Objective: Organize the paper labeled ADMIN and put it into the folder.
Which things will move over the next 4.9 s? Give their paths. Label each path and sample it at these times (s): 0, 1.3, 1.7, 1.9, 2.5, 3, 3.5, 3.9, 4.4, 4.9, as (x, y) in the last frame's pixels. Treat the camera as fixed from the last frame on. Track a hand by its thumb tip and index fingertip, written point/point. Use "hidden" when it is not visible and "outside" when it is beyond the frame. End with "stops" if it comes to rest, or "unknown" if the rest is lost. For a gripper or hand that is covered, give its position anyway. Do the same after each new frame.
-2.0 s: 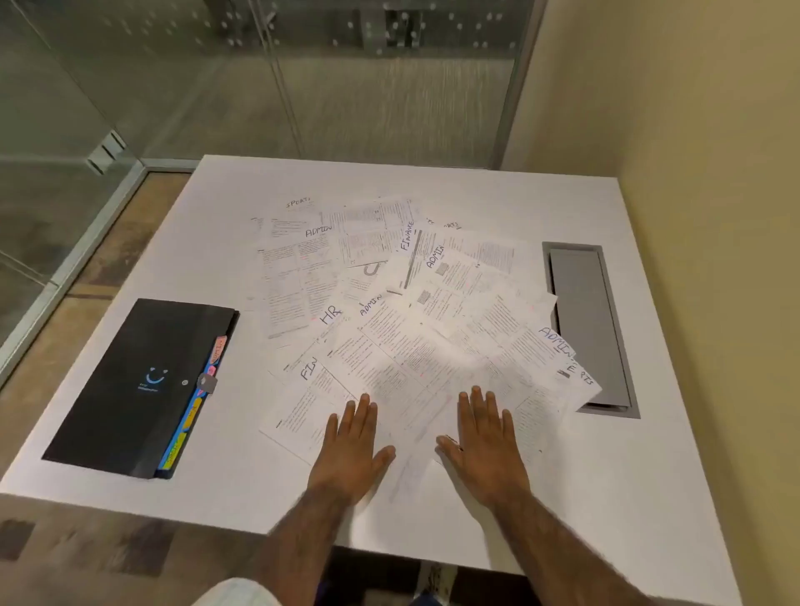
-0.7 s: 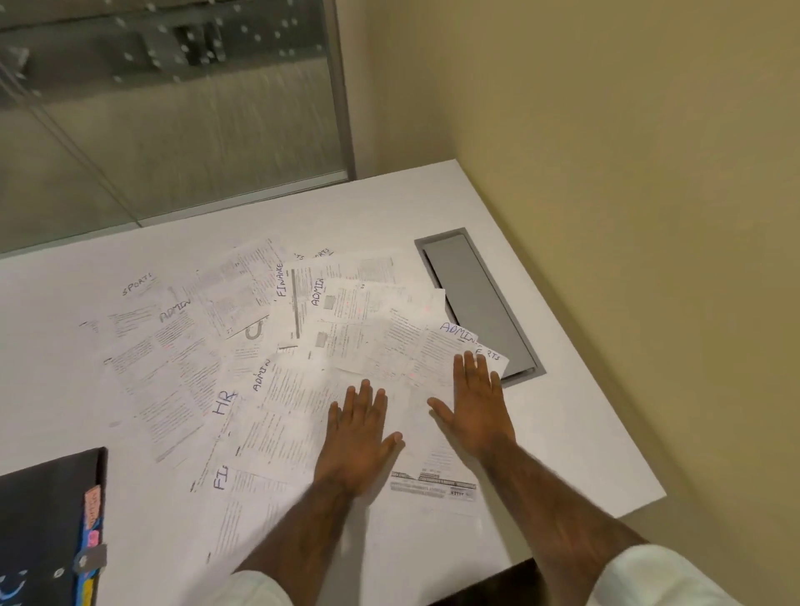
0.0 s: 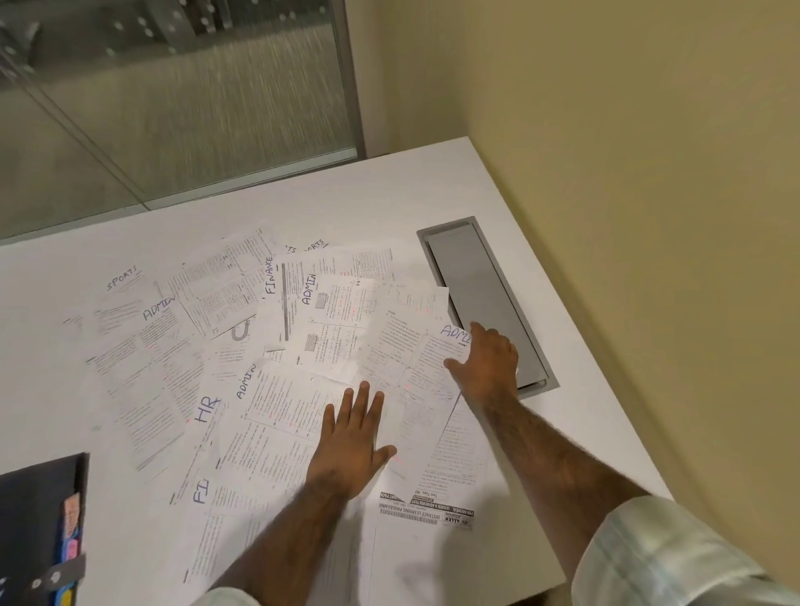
ADMIN sheet with pink highlight: (406, 387) (435, 340) (311, 410) (256, 475) (207, 521) (194, 495) (122, 462) hidden hidden hidden
ADMIN sheet with two text columns: (285, 425) (285, 425) (285, 425) (285, 425) (267, 436) (245, 365) (172, 423) (122, 464) (159, 442) (195, 438)
left hand: (396, 441)/(376, 388) (357, 371)/(357, 357) (263, 447)/(270, 431) (205, 516)/(213, 498) (149, 566)/(156, 548) (134, 537)/(135, 522) (112, 481)/(147, 461) (149, 479)/(147, 452) (174, 456)/(153, 434) (203, 465)/(189, 446)
right hand: (444, 358)/(473, 327) (479, 269)/(474, 269) (347, 318)/(355, 324) (301, 385)/(322, 362) (310, 395)/(314, 381) (320, 296)/(314, 301) (276, 374)/(274, 374) (240, 414)/(231, 393) (265, 409)/(255, 384) (289, 413)/(285, 390)

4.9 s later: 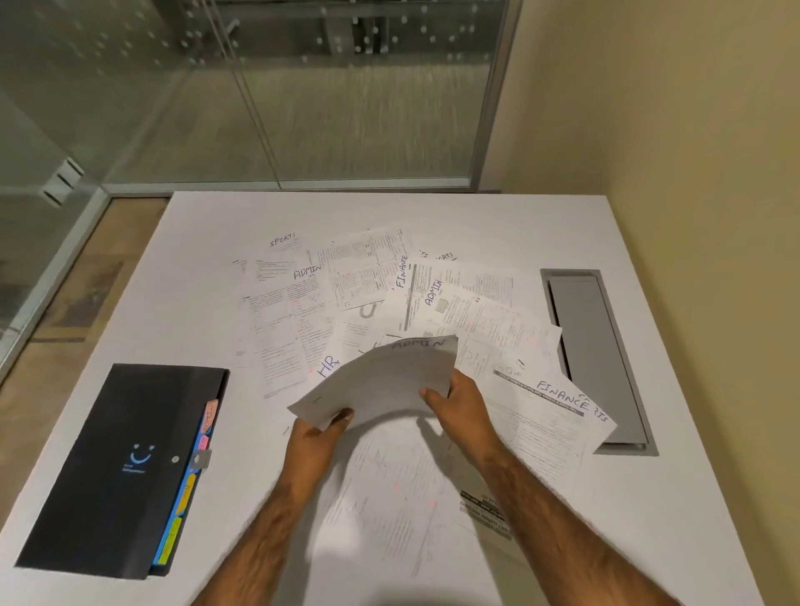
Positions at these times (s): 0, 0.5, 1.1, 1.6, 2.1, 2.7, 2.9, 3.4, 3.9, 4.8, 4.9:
ADMIN sheet with two text columns: (381, 381) (318, 361) (301, 323) (292, 328) (301, 318) (201, 278) (199, 290) (237, 291) (233, 258) (319, 309) (316, 299)
ADMIN sheet with two text columns: (288, 331) (288, 331) (288, 331) (283, 332) (241, 303) (204, 366) (207, 384) hidden hidden hidden hidden
left hand: (349, 408)/(343, 389) (297, 370)/(297, 376) (259, 310)/(233, 294) (260, 312)/(232, 296) (205, 280)/(208, 284) (200, 307)/(210, 304) (226, 300)/(236, 313) (278, 336)/(288, 329) (297, 338)/(290, 326) (312, 344)/(316, 343) (300, 331)/(304, 329)
right hand: (424, 390)/(423, 370) (424, 371)/(416, 371) (413, 359)/(407, 355) (402, 365)/(395, 359) (409, 362)/(402, 358) (352, 332)/(341, 328) (354, 342)/(341, 336) (375, 343)/(365, 323) (388, 332)/(383, 316) (413, 333)/(406, 326) (435, 326)/(432, 319)

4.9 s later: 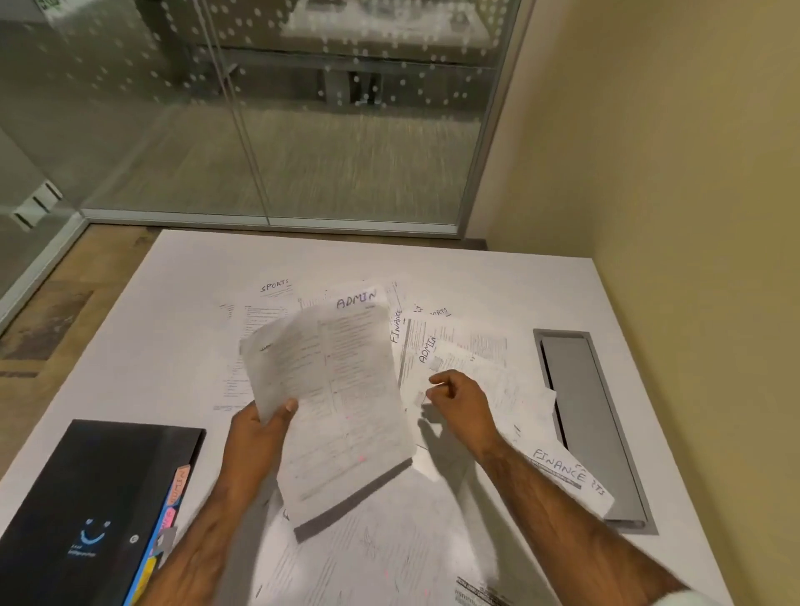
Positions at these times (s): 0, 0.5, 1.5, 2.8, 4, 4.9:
ADMIN sheet with two text columns: (331, 400) (210, 378) (234, 408) hidden hidden hidden
ADMIN sheet with two gray boxes: (490, 390) (490, 390) (483, 382) (425, 419) (282, 403) (290, 375)
FINANCE sheet with pink marks: (456, 340) (456, 340) (456, 340) hidden (462, 361) (557, 385)
HR sheet with printed text: hidden hidden hidden hidden (430, 403) (439, 376)
left hand: (292, 399)/(297, 397) (193, 410)/(188, 398) (212, 434)/(206, 417) (352, 442)/(355, 430) (263, 435)/(250, 417) (276, 406)/(266, 393)
right hand: (434, 394)/(431, 386) (475, 410)/(495, 382) (529, 370)/(528, 368) (471, 446)/(464, 420) (468, 390)/(487, 366) (446, 370)/(472, 348)

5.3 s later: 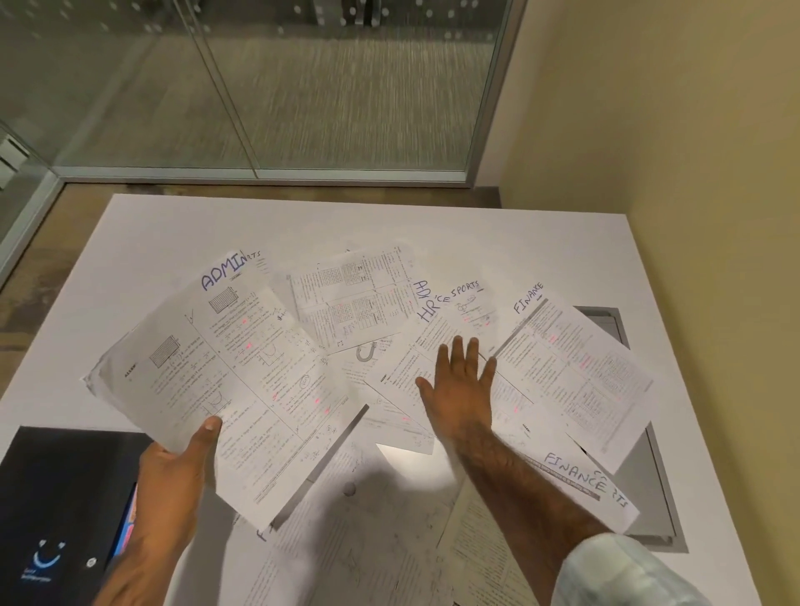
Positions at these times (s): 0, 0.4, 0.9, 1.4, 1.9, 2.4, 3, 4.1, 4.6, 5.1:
ADMIN sheet with two gray boxes: (231, 381) (211, 384) (135, 392) (124, 395) (113, 400) (117, 395) (262, 443) hidden hidden hidden
ADMIN sheet with dense print: (356, 297) (356, 297) (322, 308) (311, 312) (311, 313) (316, 306) (518, 333) (432, 450) (436, 511) (438, 500)
left hand: (216, 419)/(200, 402) (188, 418)/(172, 399) (125, 430)/(115, 410) (114, 432)/(105, 414) (100, 441)/(87, 417) (97, 439)/(83, 418) (217, 453)/(215, 425) (361, 508)/(355, 469) (370, 514)/(385, 504) (379, 514)/(376, 497)
right hand: (418, 376)/(443, 345) (326, 357)/(352, 319) (313, 355)/(325, 317) (351, 327)/(395, 312) (355, 331)/(394, 312) (389, 308)/(386, 305) (678, 252)/(667, 251) (493, 496)/(498, 460) (512, 514)/(496, 497) (502, 506)/(495, 489)

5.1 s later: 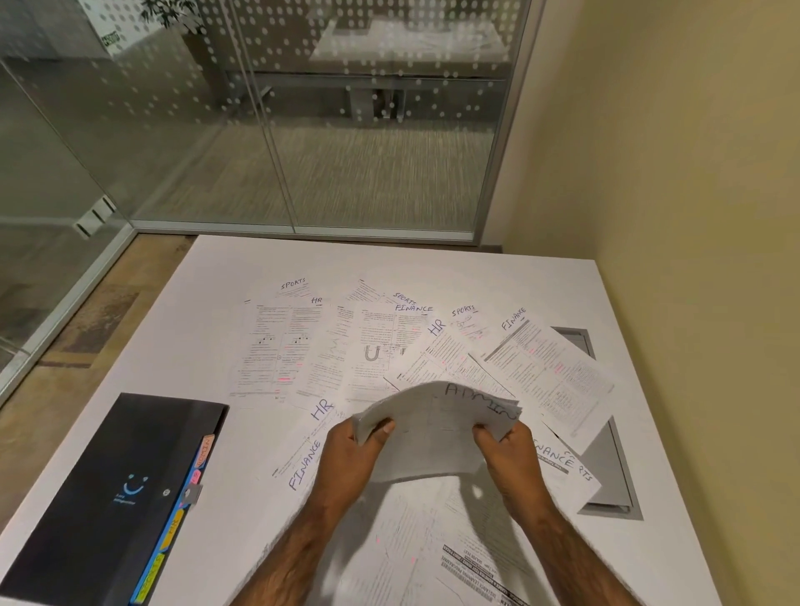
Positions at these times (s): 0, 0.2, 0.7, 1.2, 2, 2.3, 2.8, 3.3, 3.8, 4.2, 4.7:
ADMIN sheet with dense print: (432, 431) (433, 440) (437, 442) (425, 438) (258, 511) (227, 545) (215, 508) (159, 513) (154, 492) hidden hidden
black folder with smiley logo: (121, 495) (121, 495) (121, 495) (121, 495) (121, 495) (121, 495) (132, 488) (131, 488) (152, 486) (158, 487) (161, 486)
left hand: (391, 423)/(389, 415) (401, 436)/(390, 426) (400, 452)/(394, 440) (384, 440)/(384, 439) (160, 532)/(106, 491) (157, 539)/(125, 497) (123, 520)/(116, 536) (126, 526)/(126, 512) (129, 553)/(132, 509) (138, 542)/(132, 493) (141, 520)/(129, 488)
right hand: (476, 430)/(470, 415) (476, 446)/(467, 420) (476, 451)/(466, 434) (463, 445)/(456, 430) (305, 509)/(298, 504) (276, 548)/(268, 547) (259, 526)/(250, 528) (206, 507)/(192, 517) (153, 486)/(168, 479) (155, 484)/(147, 492) (163, 491)/(168, 489)

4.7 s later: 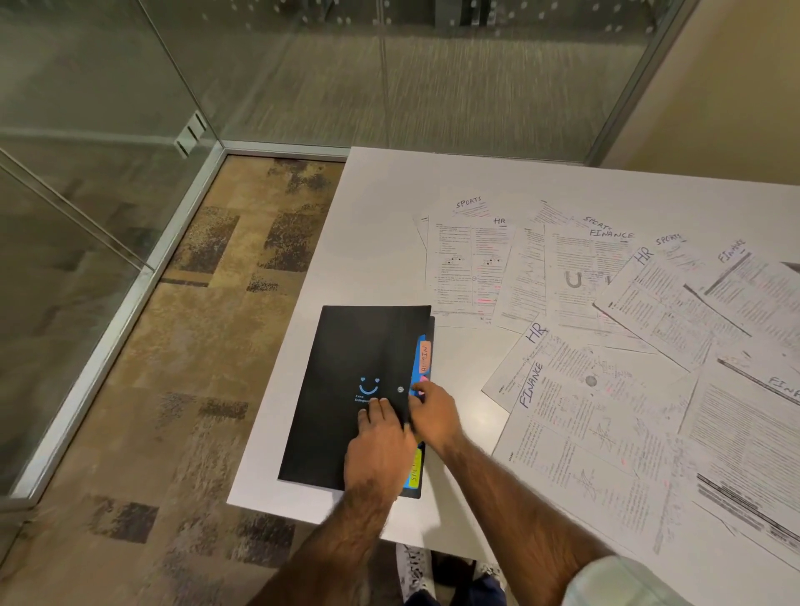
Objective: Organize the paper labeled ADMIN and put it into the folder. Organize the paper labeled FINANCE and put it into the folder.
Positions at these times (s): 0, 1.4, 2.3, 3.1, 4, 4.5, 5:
black folder with smiley logo: (358, 395) (345, 361) stops
FINANCE sheet with black bands and barcode: (752, 450) (752, 450) (752, 450) (752, 457) (759, 354) (714, 337) (727, 317)
FINANCE sheet with pink marks: (760, 305) (760, 305) (760, 305) (760, 305) (760, 305) (771, 325) outside
left hand: (412, 421)/(385, 392) (721, 402)/(668, 355) (754, 479)/(730, 393) (755, 478)/(733, 393) (756, 342)/(752, 334) (715, 327)/(711, 320) (762, 306)/(712, 308)
right hand: (416, 398)/(412, 396) (781, 399)/outside (796, 434)/outside outside outside outside outside

